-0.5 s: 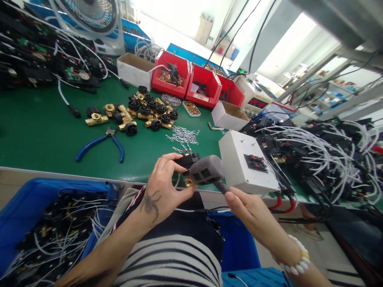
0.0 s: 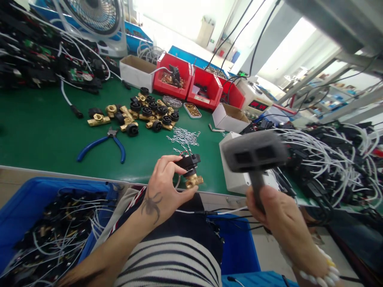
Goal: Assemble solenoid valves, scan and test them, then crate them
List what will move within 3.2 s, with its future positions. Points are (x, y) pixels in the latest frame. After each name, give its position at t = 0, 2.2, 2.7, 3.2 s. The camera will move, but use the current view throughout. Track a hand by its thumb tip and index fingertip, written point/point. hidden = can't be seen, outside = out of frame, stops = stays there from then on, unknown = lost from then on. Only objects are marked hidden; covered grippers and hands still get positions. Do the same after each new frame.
dark gray rubber mallet: (256, 174) (179, 166) (207, 169) (238, 173)
black and brass solenoid valve assembly: (190, 168) (183, 176) (188, 172) (193, 168)
right hand: (253, 183)/(249, 211) (187, 197)/(183, 167) unknown

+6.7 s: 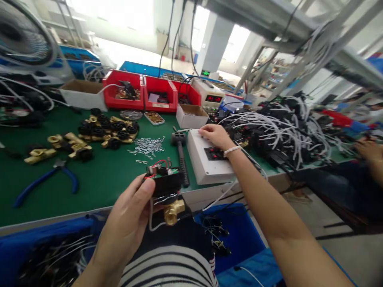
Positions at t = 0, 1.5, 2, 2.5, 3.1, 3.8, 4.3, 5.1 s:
dark gray rubber mallet: (181, 151) (181, 151) (181, 151) (181, 151) (179, 172) (192, 163) (163, 181) (160, 166)
black and brass solenoid valve assembly: (166, 191) hidden hidden hidden (144, 173) (145, 172) (138, 172) (137, 174)

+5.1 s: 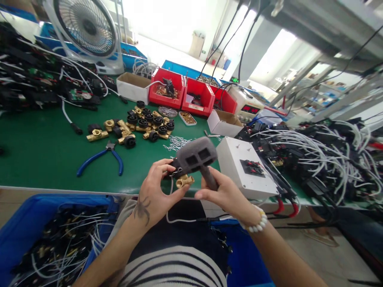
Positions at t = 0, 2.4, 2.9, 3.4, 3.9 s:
dark gray rubber mallet: (205, 171) (186, 163) (237, 171) (206, 181) (235, 169)
left hand: (185, 183)/(175, 171) (178, 180)/(166, 174) (188, 184)/(178, 177) stops
right hand: (190, 194)/(189, 172) (185, 187)/(183, 169) (229, 174)/(226, 192) (215, 181)/(222, 200) (225, 171)/(224, 196)

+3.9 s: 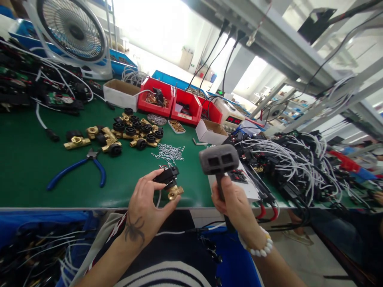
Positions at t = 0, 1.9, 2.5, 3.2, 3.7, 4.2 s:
dark gray rubber mallet: (220, 177) (200, 166) stops
black and brass solenoid valve assembly: (170, 180) (204, 192) (213, 199) (205, 203) (200, 207) (196, 211)
left hand: (175, 191)/(164, 188) (202, 218)/(200, 199) (203, 194)/(197, 179) (200, 188)/(197, 187) unknown
right hand: (210, 179)/(210, 203) (221, 196)/(200, 175) (229, 202)/(211, 182) (218, 149)/(221, 153) (221, 150)/(225, 157) (219, 149)/(224, 156)

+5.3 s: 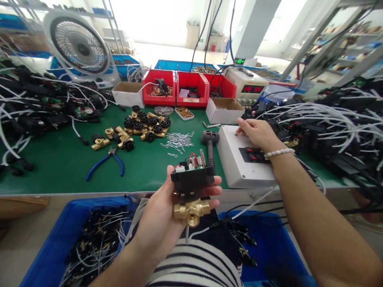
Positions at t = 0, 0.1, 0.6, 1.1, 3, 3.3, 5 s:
black and brass solenoid valve assembly: (193, 187) (196, 185) (203, 186) (200, 183) hidden (187, 177) hidden
left hand: (177, 170)/(208, 176) (176, 167)/(201, 167) (187, 173)/(193, 164) (188, 171)/(194, 166) unknown
right hand: (233, 119)/(237, 133) (233, 120)/(236, 132) (230, 123)/(235, 132) (230, 127)/(235, 132) (230, 133)/(233, 134) (231, 131)/(234, 132) (225, 136)/(232, 135)

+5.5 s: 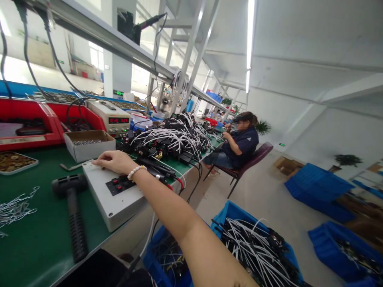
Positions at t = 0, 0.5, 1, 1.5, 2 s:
right hand: (86, 166)/(98, 165) (88, 156)/(98, 164) (90, 155)/(97, 162) stops

